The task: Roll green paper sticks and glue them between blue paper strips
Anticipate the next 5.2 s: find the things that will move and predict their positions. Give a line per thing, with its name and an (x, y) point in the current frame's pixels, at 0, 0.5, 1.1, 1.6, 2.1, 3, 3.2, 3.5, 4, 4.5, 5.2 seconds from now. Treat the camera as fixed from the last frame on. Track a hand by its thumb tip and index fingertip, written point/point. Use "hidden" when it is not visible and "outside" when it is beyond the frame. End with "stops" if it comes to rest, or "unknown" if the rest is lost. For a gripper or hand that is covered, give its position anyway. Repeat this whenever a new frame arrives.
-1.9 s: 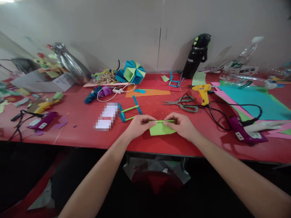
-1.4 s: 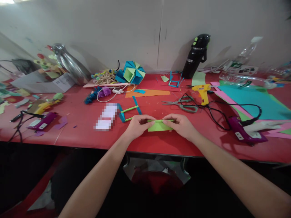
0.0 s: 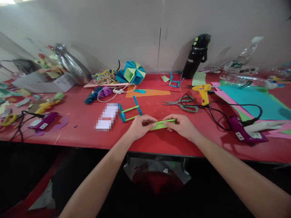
green paper piece: (161, 125) (161, 124) (161, 124) (161, 124) (162, 121) (162, 121) (162, 121) (162, 122) (162, 119) (161, 120) (160, 117)
right hand: (164, 123)/(163, 122) (165, 123)/(164, 122) (164, 124)/(163, 122) (165, 124)/(164, 122) (165, 123)/(163, 120) (165, 123)/(164, 119) (165, 122)/(164, 120) (166, 121)/(164, 120) (169, 117)/(170, 114) (169, 117)/(170, 115) (169, 117)/(168, 110)

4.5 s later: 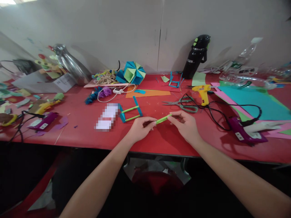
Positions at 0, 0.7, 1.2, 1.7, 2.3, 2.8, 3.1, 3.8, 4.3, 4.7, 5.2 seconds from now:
green paper piece: (161, 120) (160, 117) (160, 118) (161, 118) (163, 130) (162, 128) (158, 126) stops
yellow hot glue gun: (203, 92) (203, 92) (203, 92) (203, 92) (203, 92) (203, 92) (203, 92) (209, 89) (192, 112) (181, 119) (179, 119)
left hand: (156, 123)/(158, 122) (155, 122)/(157, 121) (155, 121)/(157, 120) (155, 122)/(157, 121) (164, 129)/(164, 131) (163, 126)/(163, 126) (160, 123)/(158, 123) stops
right hand: (169, 117)/(170, 115) (169, 118)/(168, 110) (170, 117)/(168, 113) (170, 115)/(169, 113) (165, 118)/(164, 116) (163, 120)/(161, 111) (188, 111)/(191, 113) (204, 95)/(206, 92) (186, 120)/(185, 118) (178, 126)/(175, 125) (177, 125)/(176, 126)

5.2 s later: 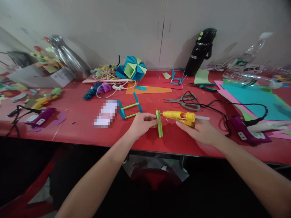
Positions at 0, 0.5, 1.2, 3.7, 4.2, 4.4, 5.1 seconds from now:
green paper piece: (160, 124) (159, 123) (159, 123) (159, 123) (160, 124) (160, 122) (161, 117)
yellow hot glue gun: (182, 117) (182, 118) (183, 122) hidden (206, 88) stops
right hand: (178, 123)/(177, 124) (179, 124)/(176, 124) (181, 127)/(184, 132) unknown

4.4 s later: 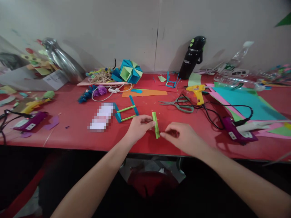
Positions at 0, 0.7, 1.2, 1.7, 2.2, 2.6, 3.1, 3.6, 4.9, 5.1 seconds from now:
left hand: (157, 123)/(155, 122) (158, 121)/(156, 120) (161, 124)/(157, 124) (160, 124)/(157, 123) (158, 122)/(154, 122) (160, 124)/(156, 124) (161, 125)/(157, 125) (161, 125)/(157, 126) (165, 129)/(161, 128) (165, 130)/(161, 129)
right hand: (163, 133)/(167, 135) (159, 129)/(161, 123) (160, 129)/(162, 128) (164, 128)/(167, 125) (165, 128)/(164, 128) (167, 129)/(166, 131) (168, 131)/(168, 135) (166, 131)/(168, 136) (166, 132)/(168, 132) (166, 132)/(169, 133)

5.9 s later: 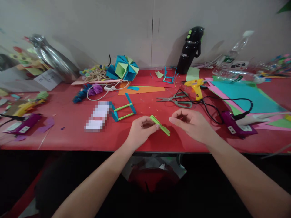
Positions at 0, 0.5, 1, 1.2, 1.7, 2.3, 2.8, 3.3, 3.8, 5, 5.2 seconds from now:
green paper piece: (160, 125) (158, 123) (158, 123) (157, 122) (156, 121) (154, 119) (157, 122) (160, 126) stops
left hand: (161, 126)/(158, 124) (158, 123)/(153, 124) (156, 123)/(152, 124) (156, 123)/(152, 123) (155, 122)/(152, 122) (152, 118)/(149, 119) (154, 127)/(155, 128) (154, 127)/(157, 127) (155, 136)/(160, 126) (164, 140)/(162, 124) (163, 140)/(161, 124)
right hand: (170, 119)/(172, 122) (185, 105)/(191, 116) (191, 105)/(193, 108) (177, 126)/(171, 116) (165, 130)/(167, 132) (165, 128)/(164, 130) (169, 127)/(168, 130) (169, 129)/(169, 132) (170, 128)/(169, 131) (171, 132)/(163, 127) (172, 132)/(163, 126)

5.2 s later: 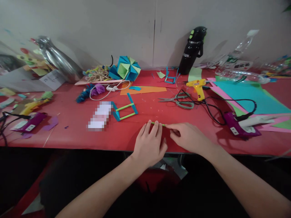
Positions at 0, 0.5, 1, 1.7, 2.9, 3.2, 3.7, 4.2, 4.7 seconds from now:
right hand: (173, 132)/(165, 126) (179, 131)/(169, 127) (188, 115)/(181, 106) (174, 127)/(181, 131) (168, 127)/(169, 128) (168, 127)/(170, 129) (168, 127)/(169, 129) (169, 128)/(166, 128) (168, 128)/(167, 129)

